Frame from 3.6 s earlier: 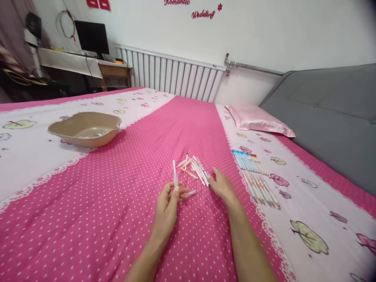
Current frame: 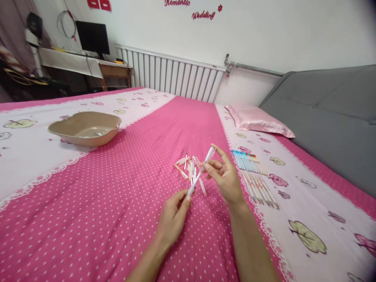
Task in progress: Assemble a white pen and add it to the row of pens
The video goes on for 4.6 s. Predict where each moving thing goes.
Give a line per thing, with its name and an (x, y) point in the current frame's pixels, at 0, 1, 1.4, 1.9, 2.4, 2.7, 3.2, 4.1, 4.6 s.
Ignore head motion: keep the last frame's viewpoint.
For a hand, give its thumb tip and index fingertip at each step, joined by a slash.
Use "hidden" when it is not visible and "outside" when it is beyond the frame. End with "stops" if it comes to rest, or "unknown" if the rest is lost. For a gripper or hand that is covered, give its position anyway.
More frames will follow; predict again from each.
white pen lower barrel with refill: (192, 190) (188, 188) (187, 188) (186, 189) (186, 193) (187, 203) (186, 196) (186, 200) (186, 199)
white pen upper barrel: (209, 155) (196, 162) (194, 163) (192, 164) (189, 169) stops
left hand: (192, 197)/(196, 191) (189, 194)/(194, 191) (188, 193)/(193, 190) (189, 194)/(193, 190) (187, 196)/(194, 198) (188, 199)/(196, 205) (191, 197)/(195, 197) (188, 199)/(196, 201) (191, 199)/(195, 202)
right hand: (205, 165)/(213, 144) (193, 172)/(199, 149) (193, 172)/(197, 151) (189, 174)/(193, 151) (186, 182)/(181, 174) (189, 184)/(181, 177) (186, 181)/(186, 182) (187, 186)/(182, 174) (180, 189)/(188, 186)

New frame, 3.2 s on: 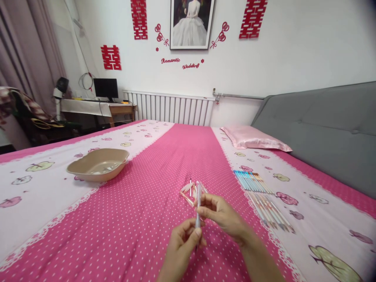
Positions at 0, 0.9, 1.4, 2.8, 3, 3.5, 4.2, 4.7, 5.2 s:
white pen upper barrel: (199, 197) (201, 199) (199, 197) (202, 197) (201, 196) (200, 197) (199, 195) (197, 196) (208, 188)
left hand: (203, 225)/(207, 225) (200, 227)/(208, 229) (204, 227)/(208, 230) (204, 227)/(213, 227) (202, 226)/(211, 226) (202, 227)/(211, 226) (203, 225)/(208, 227) (196, 226)/(198, 234) (195, 223)/(211, 235)
right hand: (197, 208)/(197, 209) (198, 213)/(192, 202) (192, 216)/(199, 213) (196, 213)/(195, 197) (199, 209)/(194, 194) (199, 210)/(194, 193) (194, 212)/(195, 200) (190, 214)/(195, 202) (203, 200)/(201, 191)

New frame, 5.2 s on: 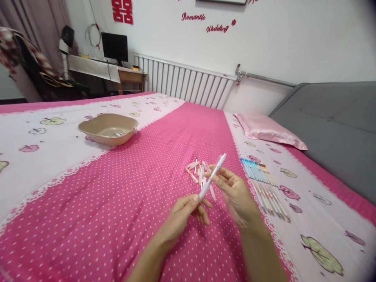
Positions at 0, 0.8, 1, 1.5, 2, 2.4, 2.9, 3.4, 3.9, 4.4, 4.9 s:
white pen lower barrel with refill: (204, 191) (206, 189) (206, 190) (203, 187) (188, 175) (216, 172) (244, 200) (237, 197) (249, 192) (301, 212) (290, 205)
white pen upper barrel: (218, 166) (217, 160) (217, 161) (213, 158) (192, 150) (227, 154) (258, 184) (247, 180) (258, 173) (297, 194) (286, 192)
left hand: (199, 195)/(212, 207) (207, 201)/(207, 213) (207, 202)/(205, 213) (205, 198)/(207, 204) (192, 190)/(192, 184) (178, 193)/(167, 180) (179, 209)/(169, 189) (176, 227)/(167, 201) (176, 224)/(167, 200) stops
right hand: (212, 176)/(210, 168) (212, 173)/(212, 166) (211, 172)/(212, 165) (208, 175)/(207, 165) (187, 182)/(185, 182) (216, 178)/(213, 175) (242, 207)/(237, 202) (235, 202)/(234, 200) (249, 200)/(248, 198) (303, 219)/(304, 218) (292, 213)/(294, 213)

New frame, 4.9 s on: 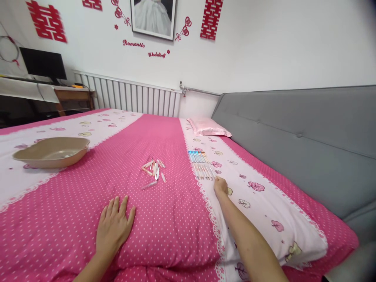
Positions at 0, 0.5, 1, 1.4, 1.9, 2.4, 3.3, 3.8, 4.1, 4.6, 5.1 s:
right hand: (214, 179)/(217, 179) (213, 179)/(216, 179) (213, 179)/(216, 178) (214, 179)/(216, 176) (214, 179)/(213, 176) (213, 180)/(213, 179) (212, 178)/(215, 178) (214, 181)/(218, 179) (214, 180)/(217, 180) (214, 182)/(216, 182) (207, 173)/(209, 167)

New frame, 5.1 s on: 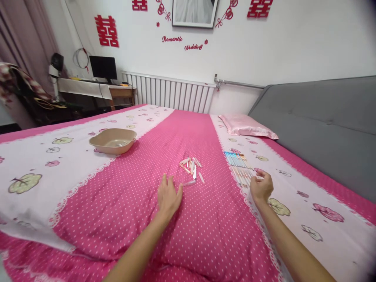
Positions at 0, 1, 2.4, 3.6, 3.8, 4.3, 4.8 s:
translucent pink pen barrel: (183, 161) hidden (168, 175) (169, 176) (170, 175) (171, 175) (175, 176)
white pen refill with dark tip: (187, 163) (187, 163) (187, 163) hidden hidden (191, 155) (190, 153)
left hand: (181, 183)/(172, 175) (178, 174)/(176, 169) (171, 168)/(173, 169) (174, 172)/(174, 171) (174, 172)/(174, 170) (175, 172)/(174, 171) (178, 173)/(179, 173)
right hand: (256, 177)/(258, 170) (187, 165)/(181, 158) (176, 171)/(166, 166) (190, 166)/(187, 167) (190, 167)/(188, 169) (190, 161)/(186, 162) (192, 147)/(195, 137)

